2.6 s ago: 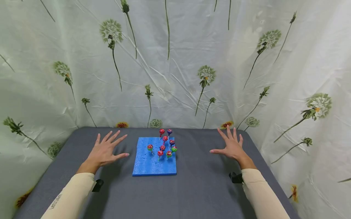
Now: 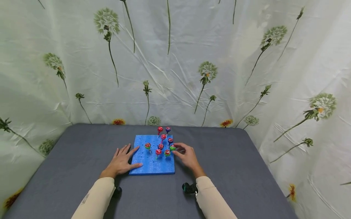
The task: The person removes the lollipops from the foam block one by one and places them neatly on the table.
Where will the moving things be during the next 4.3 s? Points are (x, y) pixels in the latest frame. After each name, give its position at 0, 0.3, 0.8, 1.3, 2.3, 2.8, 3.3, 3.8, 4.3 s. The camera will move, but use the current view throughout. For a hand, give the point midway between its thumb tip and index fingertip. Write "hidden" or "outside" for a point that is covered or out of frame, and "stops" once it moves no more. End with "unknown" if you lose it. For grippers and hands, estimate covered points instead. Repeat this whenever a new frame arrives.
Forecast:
green lollipop: (172, 149) (172, 149) (172, 149) (172, 148) (176, 144) (183, 141) (181, 142) stops
right hand: (171, 149) (170, 149) (169, 149) (169, 149) (174, 143) (181, 140) (180, 141) stops

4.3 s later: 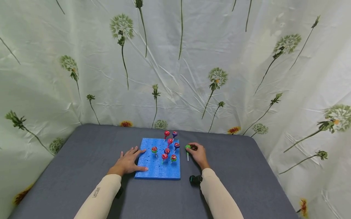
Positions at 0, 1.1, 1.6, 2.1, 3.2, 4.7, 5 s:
green lollipop: (173, 158) (173, 158) (173, 158) (174, 159) (173, 159) (184, 149) (188, 147)
right hand: (186, 147) (183, 149) (176, 157) (171, 160) (170, 160) (182, 149) (187, 147)

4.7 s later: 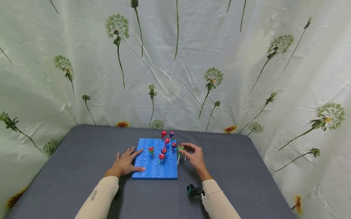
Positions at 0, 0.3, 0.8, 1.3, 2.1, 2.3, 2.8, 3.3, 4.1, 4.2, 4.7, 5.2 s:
green lollipop: (180, 149) (185, 146) (191, 144) (194, 147) stops
right hand: (179, 149) (184, 146) (189, 144) (192, 146) (190, 146) (190, 146) (191, 147) (190, 147) (192, 145) (193, 145) (182, 144) (174, 146)

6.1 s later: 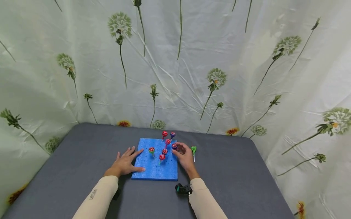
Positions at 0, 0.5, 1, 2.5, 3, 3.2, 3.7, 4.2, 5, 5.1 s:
purple lollipop: (174, 147) (174, 147) (175, 146) (194, 143) (198, 145) (198, 145) (200, 147) stops
right hand: (172, 147) (172, 148) (173, 146) (193, 143) (196, 144) (197, 145) (199, 146) stops

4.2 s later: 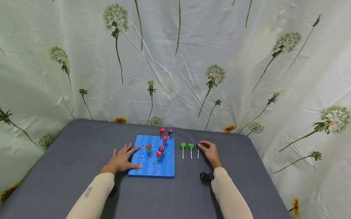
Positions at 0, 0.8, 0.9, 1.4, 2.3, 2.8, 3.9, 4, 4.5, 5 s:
right hand: (197, 145) (197, 146) (197, 145) (197, 145) (195, 145) (184, 146) (162, 149) (161, 149) stops

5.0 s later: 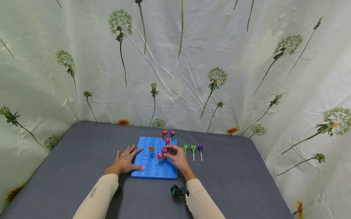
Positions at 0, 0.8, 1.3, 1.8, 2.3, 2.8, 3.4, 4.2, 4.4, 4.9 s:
purple lollipop: (165, 151) (178, 147) (191, 147) (200, 147) (206, 146) stops
right hand: (161, 151) (176, 148) (189, 148) (199, 146) (205, 145) stops

